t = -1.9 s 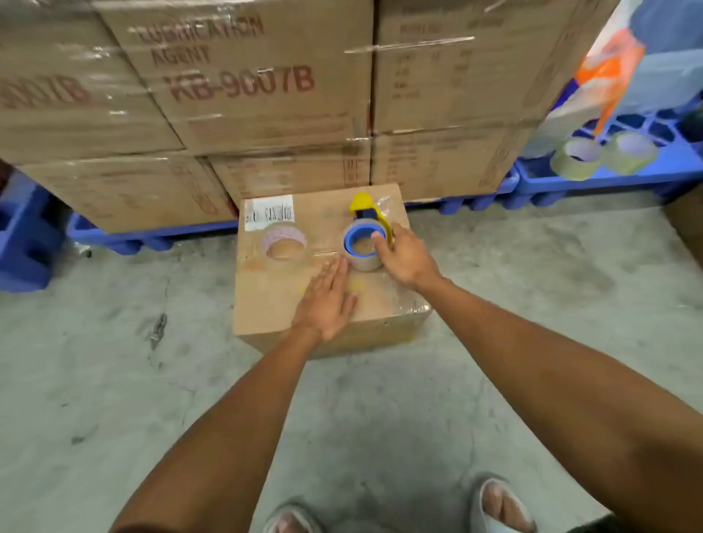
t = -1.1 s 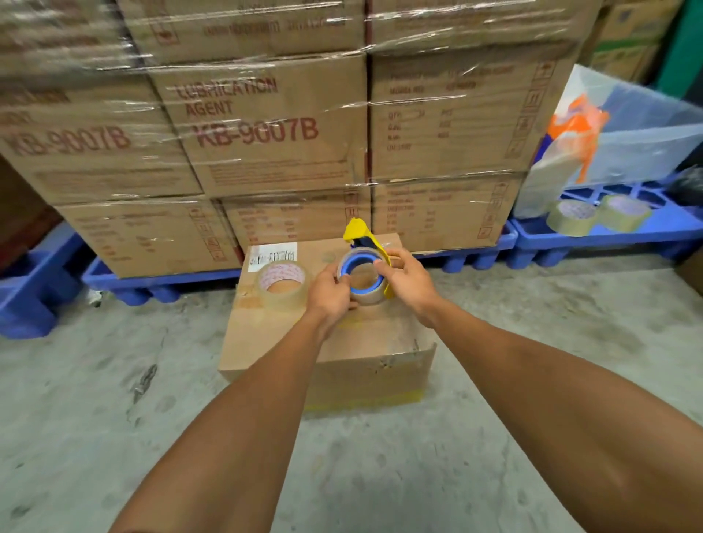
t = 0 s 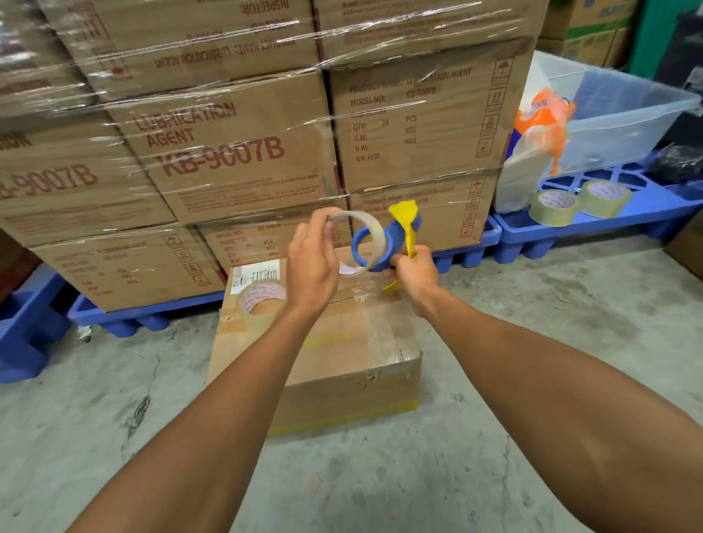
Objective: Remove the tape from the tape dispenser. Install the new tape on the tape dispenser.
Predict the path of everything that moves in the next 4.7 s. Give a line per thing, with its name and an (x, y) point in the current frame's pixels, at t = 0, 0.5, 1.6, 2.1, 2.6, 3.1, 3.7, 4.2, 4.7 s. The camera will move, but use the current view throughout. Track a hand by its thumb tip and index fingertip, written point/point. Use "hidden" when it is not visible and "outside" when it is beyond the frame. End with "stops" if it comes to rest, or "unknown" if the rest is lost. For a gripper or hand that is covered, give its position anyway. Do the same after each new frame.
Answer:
blue and yellow tape dispenser: (393, 236) (471, 249) (358, 267) (358, 269) (369, 247) (360, 246) (376, 249) (356, 261) (349, 274)
nearly empty tape roll: (358, 241) (485, 331) hidden hidden (458, 368) stops
full roll of clear tape: (263, 303) (263, 303) hidden (287, 294) (338, 273) (339, 253) (361, 257) (334, 265) (331, 266)
left hand: (327, 222)/(340, 213) (451, 327)/(454, 332) (263, 285)/(253, 270) (267, 294)/(271, 274) (319, 260)/(329, 249) (311, 251)/(320, 277) (346, 258)/(338, 255) (329, 272)/(322, 258) (327, 277)/(320, 264)
right hand: (392, 260)/(394, 257) (474, 267)/(476, 257) (362, 273)/(362, 273) (362, 280)/(371, 261) (367, 271)/(376, 241) (361, 264)/(368, 249) (365, 247)/(374, 242) (371, 241)/(380, 226) (351, 247)/(352, 256)

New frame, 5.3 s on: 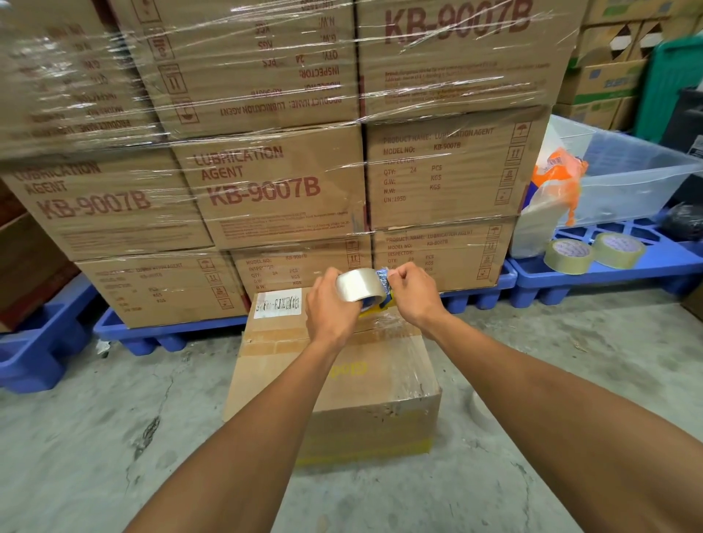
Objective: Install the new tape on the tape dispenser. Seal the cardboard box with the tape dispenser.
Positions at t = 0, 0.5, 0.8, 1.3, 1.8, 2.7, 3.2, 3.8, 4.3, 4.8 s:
blue and yellow tape dispenser: (376, 296) (378, 292) (380, 287) (383, 293) (359, 274) (376, 280) (370, 293) (394, 337) (384, 338) (396, 356)
full roll of clear tape: (361, 290) (362, 287) (361, 281) (357, 285) (337, 279) (380, 306) (383, 319) (400, 379) hidden hidden
left hand: (361, 300)/(347, 288) (358, 298)/(348, 285) (352, 290)/(347, 279) (350, 297)/(348, 279) (337, 295)/(331, 273) (331, 270)/(350, 282) (344, 275)/(347, 274) (381, 303)/(380, 299) (384, 318)/(387, 317) (387, 331)/(389, 311)
right hand: (394, 270)/(390, 286) (395, 271)/(388, 282) (403, 279)/(405, 295) (413, 271)/(410, 291) (385, 238)/(385, 238) (373, 288)/(378, 247) (370, 309)/(365, 266) (391, 340)/(402, 323) (384, 337)/(398, 332) (385, 356)/(409, 353)

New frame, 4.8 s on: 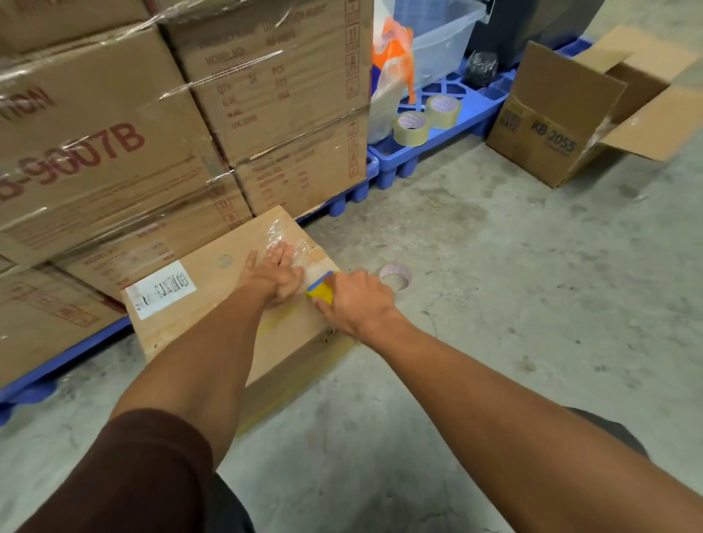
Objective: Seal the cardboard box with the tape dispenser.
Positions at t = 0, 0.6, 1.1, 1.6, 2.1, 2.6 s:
blue and yellow tape dispenser: (323, 289) (367, 333) (352, 362) (376, 308) (258, 267) (230, 273)
full roll of clear tape: hidden hidden (359, 386) (375, 334) (267, 285) (244, 288)
left hand: (297, 265)/(288, 244) (308, 263)/(284, 238) (333, 274)/(311, 249) (316, 270)/(304, 248) (238, 303)/(229, 280) (214, 330)/(202, 309)
right hand: (315, 296)/(331, 280) (359, 347)/(368, 328) (346, 349)/(355, 344) (388, 330)/(385, 302) (270, 268)/(276, 265) (237, 272)/(245, 270)

